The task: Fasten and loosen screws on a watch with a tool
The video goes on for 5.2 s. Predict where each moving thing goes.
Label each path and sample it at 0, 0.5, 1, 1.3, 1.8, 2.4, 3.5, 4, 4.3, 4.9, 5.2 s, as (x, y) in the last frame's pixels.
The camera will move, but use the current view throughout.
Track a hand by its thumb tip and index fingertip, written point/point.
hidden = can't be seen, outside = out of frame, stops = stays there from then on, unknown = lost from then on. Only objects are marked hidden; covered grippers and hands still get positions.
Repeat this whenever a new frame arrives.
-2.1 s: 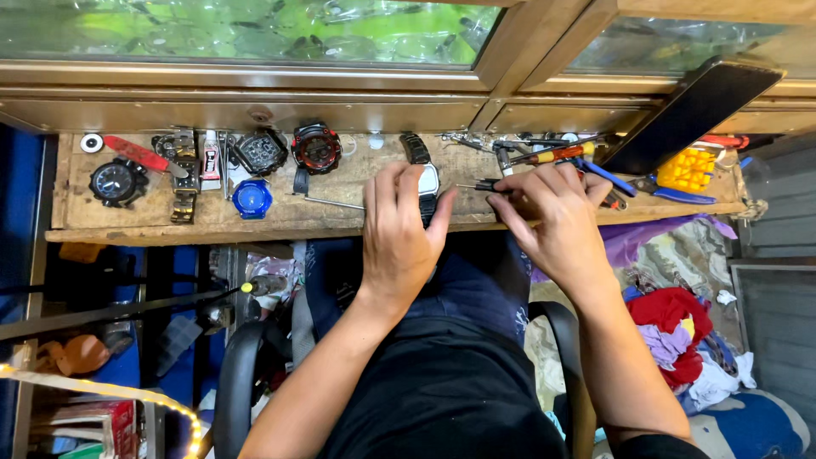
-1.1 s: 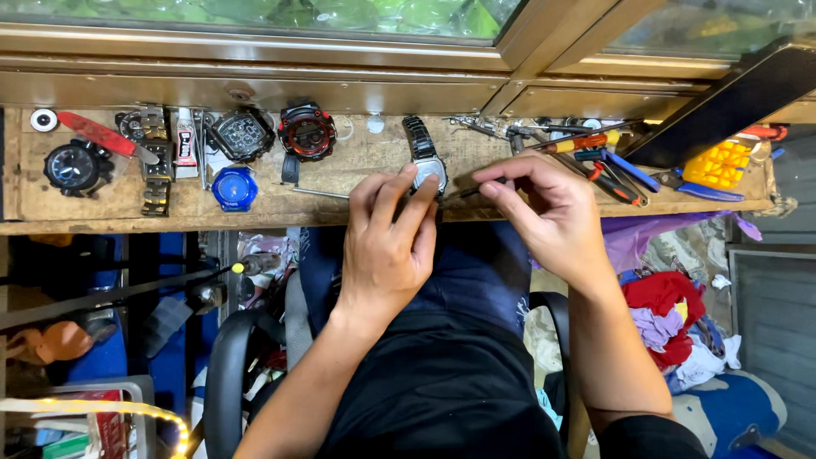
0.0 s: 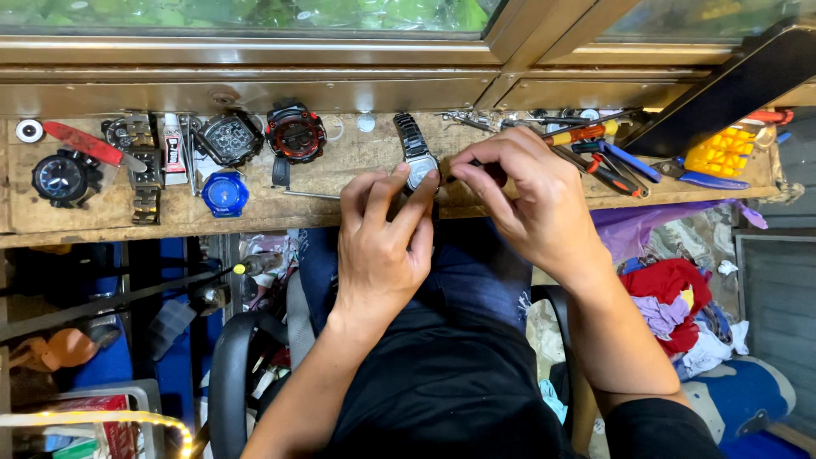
small black precision screwdriver: (467, 170) (465, 167) (456, 172) (456, 177) (461, 182) hidden (463, 176) (467, 164) (474, 156) (509, 156) (517, 161)
left hand: (420, 201)/(435, 175) (421, 200)/(435, 176) (424, 199)/(433, 178) (439, 196)/(438, 176) (443, 185)/(445, 172) (438, 184)/(438, 183) (440, 193)/(435, 171) stops
right hand: (453, 161)/(455, 157) (448, 162)/(452, 155) (447, 172)/(430, 157) (453, 188)/(449, 162) (456, 182)/(446, 164) (450, 178)/(443, 165) (452, 177)/(453, 162) (467, 165)/(473, 139) (485, 153)/(493, 123) (523, 160)/(528, 154) (551, 132)/(548, 120)

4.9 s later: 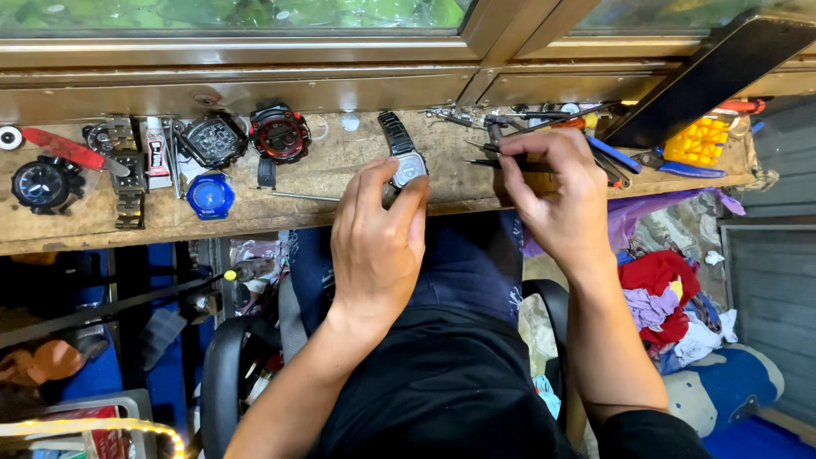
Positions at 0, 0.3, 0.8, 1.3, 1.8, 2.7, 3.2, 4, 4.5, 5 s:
small black precision screwdriver: hidden hidden (542, 114) (535, 123) (453, 135) (425, 126) (422, 127) (417, 135) (411, 142) (410, 142)
left hand: (421, 186)/(420, 183) (425, 188)/(423, 184) (430, 182)/(421, 178) (429, 192)/(419, 166) (421, 193)/(414, 188) (420, 193)/(412, 186) (420, 193)/(412, 186) (419, 199)/(413, 186) (414, 198)/(412, 186) (408, 201)/(412, 185)
right hand: (504, 154)/(509, 148) (530, 125)/(527, 113) (548, 117)/(547, 111) (525, 129)/(539, 120) (455, 137)/(440, 132) (421, 129)/(416, 105) (417, 133)/(415, 101) (416, 134)/(403, 110) (418, 136)/(413, 122) (419, 133)/(404, 115)

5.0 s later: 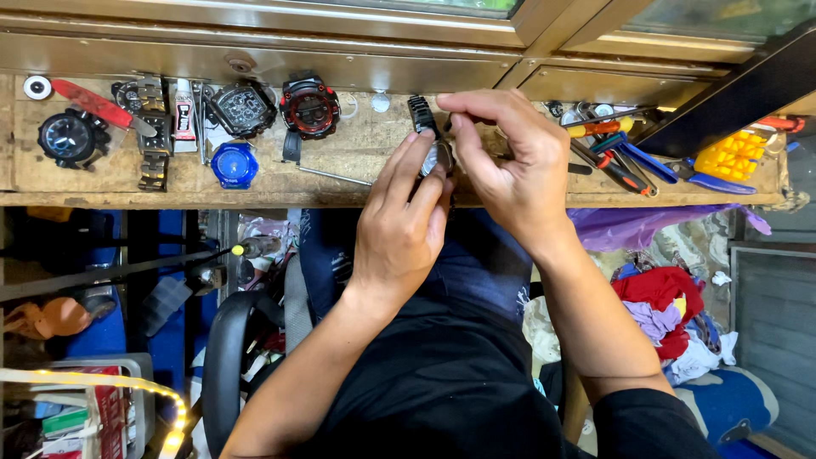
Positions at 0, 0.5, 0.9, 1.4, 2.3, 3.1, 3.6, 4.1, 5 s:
small black precision screwdriver: (449, 124) (452, 118) (451, 117) (452, 111) (435, 117) (425, 126) (429, 118) (423, 124) (423, 127)
right hand: (459, 115)/(446, 94) (461, 111)/(456, 94) (459, 112)/(446, 96) (446, 118)/(442, 76) (435, 118)/(428, 88) (438, 121)/(412, 81) (432, 116)/(425, 75) (421, 120)/(420, 100) (421, 124)/(425, 110)

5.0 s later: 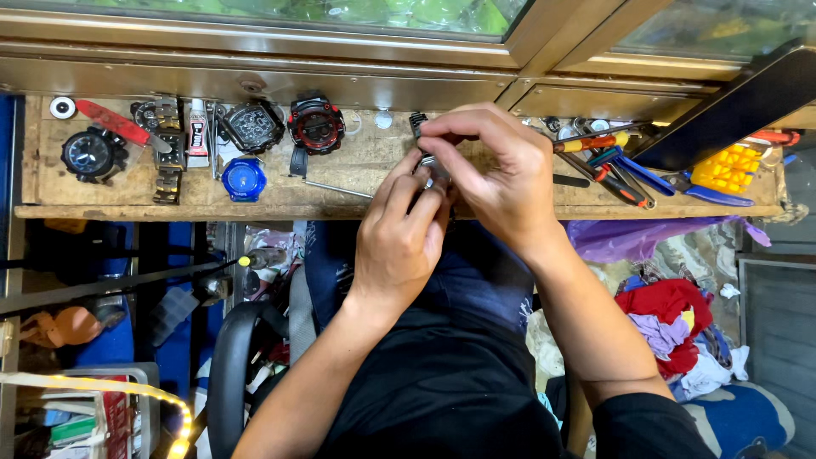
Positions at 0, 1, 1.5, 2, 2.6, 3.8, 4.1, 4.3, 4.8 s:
small black precision screwdriver: (425, 144) (435, 133) (460, 168) (450, 170) (435, 183) (436, 183) (437, 183) (445, 174) (449, 177)
left hand: (437, 196)/(442, 187) (438, 197)/(442, 188) (452, 189)/(436, 167) (447, 192)/(438, 180) (449, 188)/(437, 181) (449, 191)/(435, 182) (449, 190)/(437, 182) (450, 189)/(438, 181) (448, 191)/(433, 163)
right hand: (422, 141)/(426, 129) (441, 135)/(437, 101) (463, 167)/(471, 142) (450, 172)/(455, 152) (437, 182)/(427, 169) (434, 186)/(431, 172) (440, 182)/(438, 169) (444, 177)/(441, 158) (452, 176)/(443, 158)

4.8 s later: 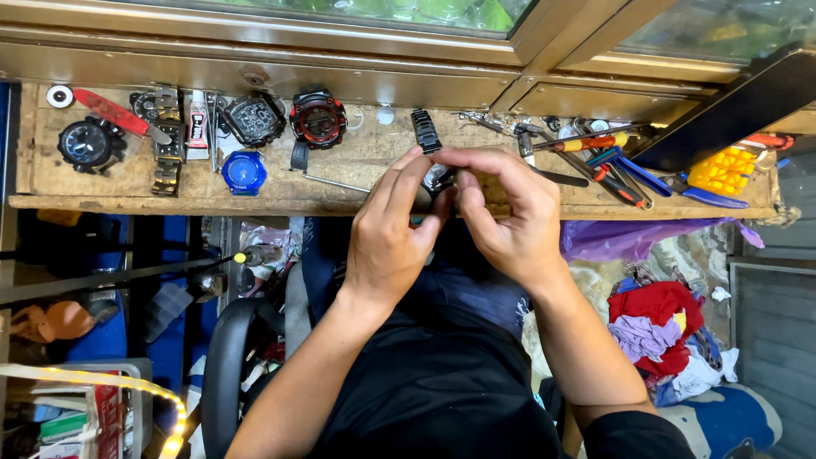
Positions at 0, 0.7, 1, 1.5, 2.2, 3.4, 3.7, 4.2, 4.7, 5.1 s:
small black precision screwdriver: (451, 173) (499, 167) (501, 170) (484, 165) (473, 167) (460, 173) (455, 176) (456, 169) hidden hidden
left hand: (449, 188)/(435, 159) (454, 189)/(432, 156) (444, 197)/(440, 162) (441, 198)/(443, 177) (440, 200)/(442, 178) (435, 202)/(442, 180) (435, 201)/(441, 181) stops
right hand: (454, 172)/(446, 154) (466, 176)/(463, 170) (476, 171)/(459, 157) (481, 161)/(478, 142) (467, 161)/(469, 148) (463, 172)/(464, 161) (467, 172)/(460, 155) (459, 170)/(451, 142) (463, 189)/(465, 173) (450, 197)/(455, 185)

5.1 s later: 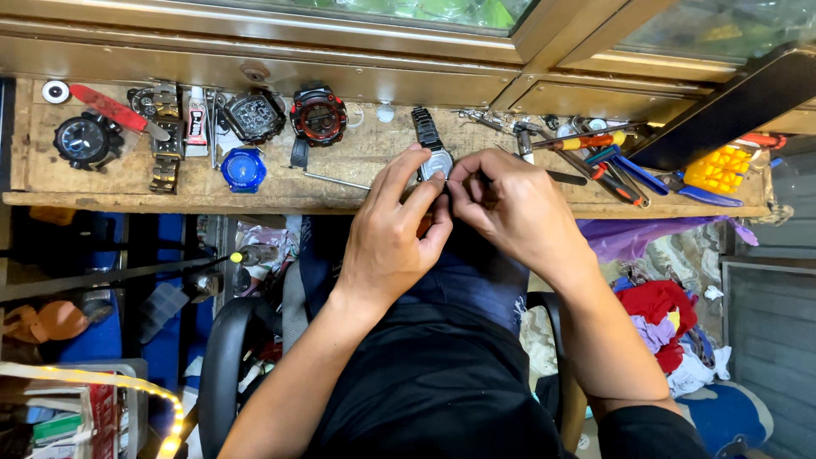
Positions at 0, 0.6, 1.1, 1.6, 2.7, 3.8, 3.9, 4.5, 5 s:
small black precision screwdriver: hidden hidden (475, 145) (475, 145) (502, 140) (454, 144) (455, 143) (511, 145) hidden
right hand: (450, 194)/(455, 183) (460, 146)/(455, 141) (439, 155)/(452, 156) (439, 156)/(450, 155) (467, 153)/(467, 147) (420, 160)/(431, 158) (421, 162)/(430, 159) (477, 152)/(474, 147) (445, 196)/(444, 184)

